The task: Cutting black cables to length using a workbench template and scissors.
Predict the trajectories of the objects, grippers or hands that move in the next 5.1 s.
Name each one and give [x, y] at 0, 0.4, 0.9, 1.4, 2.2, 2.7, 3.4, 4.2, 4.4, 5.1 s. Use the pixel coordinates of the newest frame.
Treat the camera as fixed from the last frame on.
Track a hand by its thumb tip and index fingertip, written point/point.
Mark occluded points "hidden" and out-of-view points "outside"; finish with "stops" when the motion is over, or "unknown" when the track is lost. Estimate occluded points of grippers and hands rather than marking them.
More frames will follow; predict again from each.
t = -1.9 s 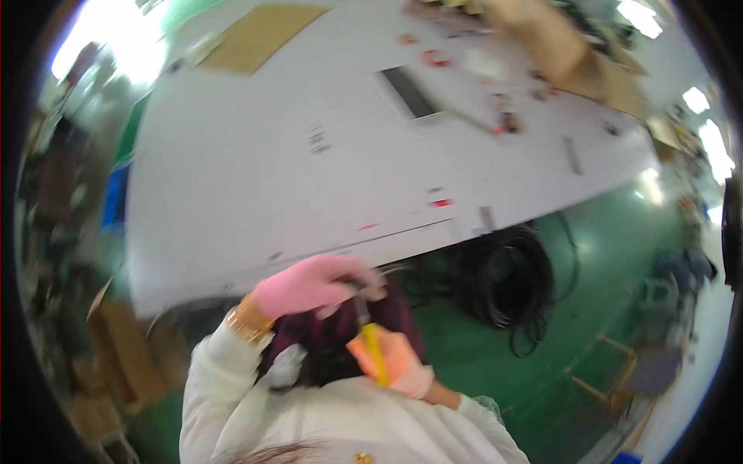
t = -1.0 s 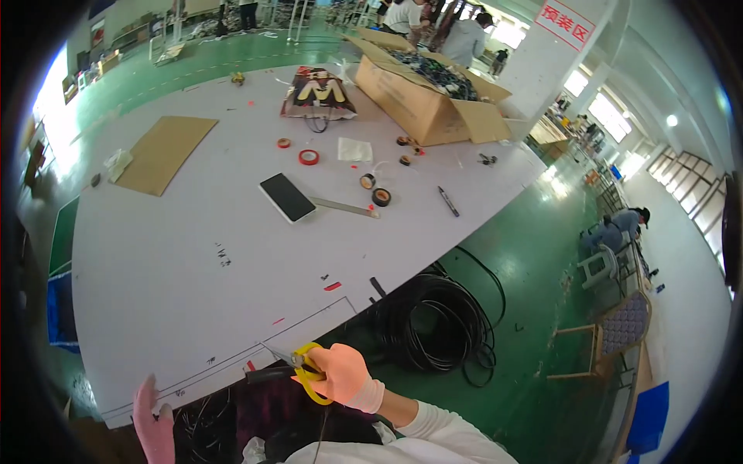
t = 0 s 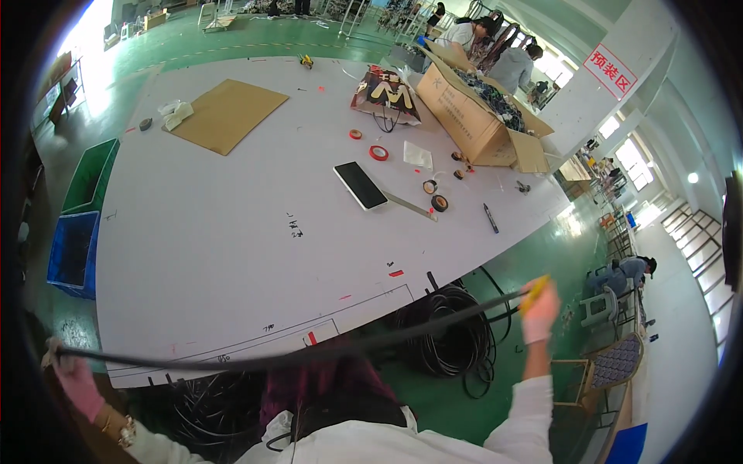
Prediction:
yellow-handled scissors: [532, 296] [630, 242] [308, 327] [247, 343] [205, 344] [202, 342] [295, 343] [341, 301] [340, 304] [329, 305]
long black cable: [313, 353] [326, 261] [195, 358] [178, 365] [176, 359] [174, 358] [209, 366] [248, 350] stops
right hand: [534, 290]/[532, 289] [624, 241]/[625, 243] [302, 332]/[295, 311] [247, 359]/[239, 349] [208, 361]/[205, 351] [205, 358]/[204, 351] [289, 363]/[291, 355] [346, 314]/[358, 300] [347, 313]/[356, 300] [338, 312]/[348, 301]

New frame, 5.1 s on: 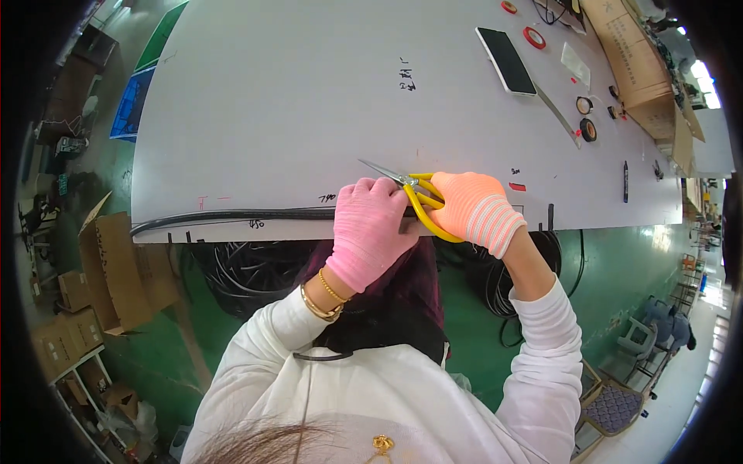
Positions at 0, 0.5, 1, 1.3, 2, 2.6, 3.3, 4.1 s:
yellow-handled scissors: [417, 191] [420, 189] [422, 303] [412, 295] [414, 302] [464, 281] [378, 262] [335, 215]
long black cable: [290, 213] [294, 213] [296, 228] [295, 245] [456, 246] [431, 272] [262, 233] [228, 206]
left hand: [410, 225]/[402, 200] [411, 213]/[397, 198] [405, 235]/[400, 225] [412, 250]/[408, 240] [412, 253]/[433, 234] [396, 282]/[435, 270] [188, 220]/[208, 216] [186, 189]/[182, 207]
right hand: [425, 204]/[442, 195] [428, 200]/[444, 193] [399, 316]/[410, 309] [385, 309]/[393, 297] [390, 306]/[397, 308] [438, 276]/[457, 261] [363, 268]/[381, 263] [334, 226]/[332, 210]

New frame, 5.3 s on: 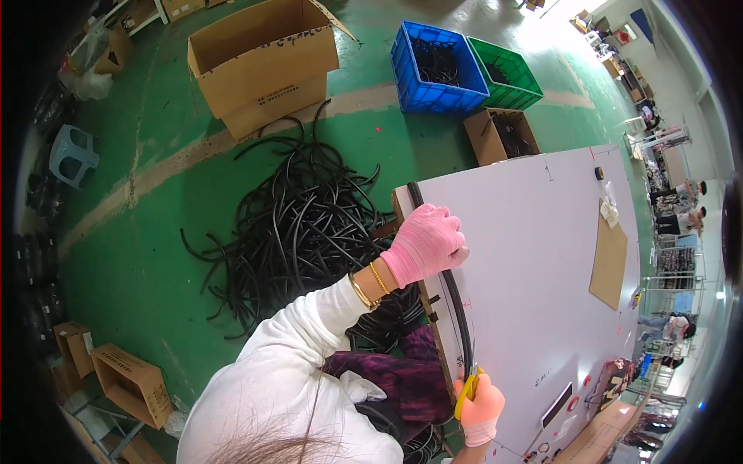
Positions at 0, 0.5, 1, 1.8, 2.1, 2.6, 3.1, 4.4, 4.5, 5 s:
yellow-handled scissors: [469, 385] [466, 384] [454, 405] [469, 433] [479, 433] [477, 427] [480, 432] [477, 411] stops
long black cable: [455, 299] [455, 302] [444, 315] [446, 341] [454, 353] [458, 360] [453, 364] [456, 359] stops
left hand: [462, 248]/[443, 248] [460, 246]/[443, 248] [444, 240]/[433, 237] [429, 230]/[418, 228] [423, 211]/[412, 209] [428, 209]/[414, 205] [426, 208]/[412, 204] [460, 422]/[476, 413] [461, 420]/[475, 411] [459, 417]/[474, 406]
right hand: [460, 384]/[470, 378] [457, 382]/[471, 379] [442, 407]/[457, 410] [458, 435]/[463, 432] [471, 437]/[472, 436] [469, 431]/[473, 434] [474, 433]/[471, 434] [472, 420]/[475, 425] stops

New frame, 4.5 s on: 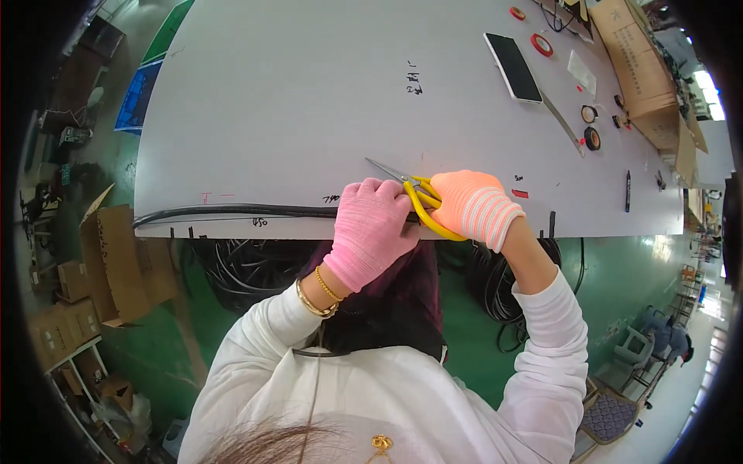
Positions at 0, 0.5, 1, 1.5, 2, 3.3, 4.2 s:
yellow-handled scissors: [418, 193] [415, 192] [441, 191] [426, 319] [422, 313] [441, 330] [424, 289]
long black cable: [290, 211] [291, 210] [294, 220] [299, 238] [298, 256] [449, 271] [416, 269]
left hand: [410, 226]/[405, 203] [409, 224]/[401, 199] [412, 216]/[405, 201] [419, 250]/[413, 242] [426, 268]/[422, 257] [424, 275]/[452, 270] [393, 283]/[416, 234]
right hand: [425, 209]/[444, 202] [425, 209]/[442, 201] [443, 206]/[457, 198] [402, 326]/[411, 318] [398, 319]/[399, 310] [416, 318]/[426, 321] [386, 281]/[409, 275]

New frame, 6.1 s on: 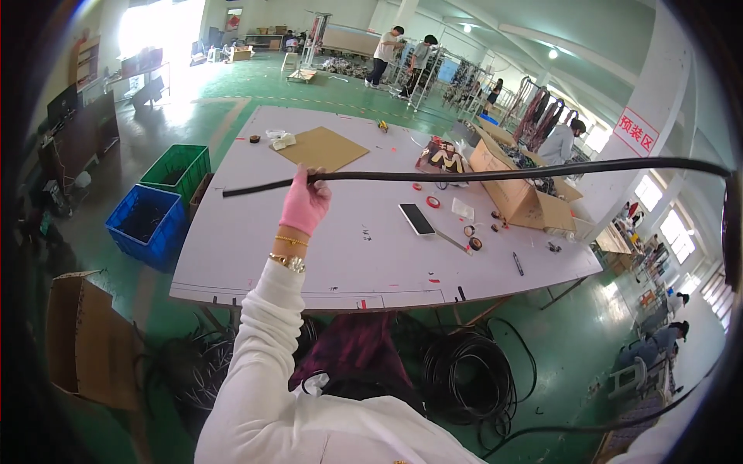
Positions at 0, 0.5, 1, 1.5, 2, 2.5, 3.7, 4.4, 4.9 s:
yellow-handled scissors: hidden [627, 296] [379, 303] [348, 310] [333, 300] [322, 305] [320, 299] [312, 302] [399, 299]
long black cable: [464, 176] [355, 252] [327, 276] [282, 291] [283, 293] [264, 296] [256, 296] [257, 299] [296, 306]
left hand: [311, 169]/[320, 177] [308, 218]/[322, 230] [303, 249]/[318, 266] [202, 274]/[213, 265] [265, 282]/[256, 285] [250, 282]/[235, 289] [229, 274]/[223, 286] [231, 280]/[223, 281] [215, 284]/[209, 278]

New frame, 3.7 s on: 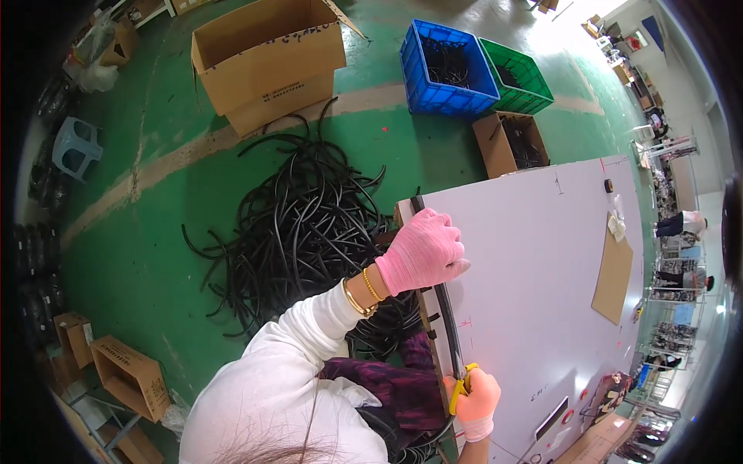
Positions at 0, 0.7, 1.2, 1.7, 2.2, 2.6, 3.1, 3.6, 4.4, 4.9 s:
yellow-handled scissors: [460, 385] [455, 383] [469, 457] [478, 440] [474, 432] [470, 427] [471, 421] [473, 418] outside [408, 452]
long black cable: [445, 307] [442, 314] [446, 376] [449, 376] [415, 344] [444, 373] [448, 365] [458, 381] [469, 399] [462, 420]
left hand: [464, 265]/[443, 259] [455, 265]/[450, 253] [439, 237]/[446, 227] [432, 215]/[433, 206] [431, 210]/[431, 200] [432, 210]/[432, 200] [457, 424]/[476, 417] [454, 428]/[468, 419] [460, 436]/[464, 428] [459, 452]/[459, 445]
right hand: [445, 381]/[465, 384] [442, 379]/[462, 381] [454, 459]/[454, 453] [469, 442]/[467, 444] unknown

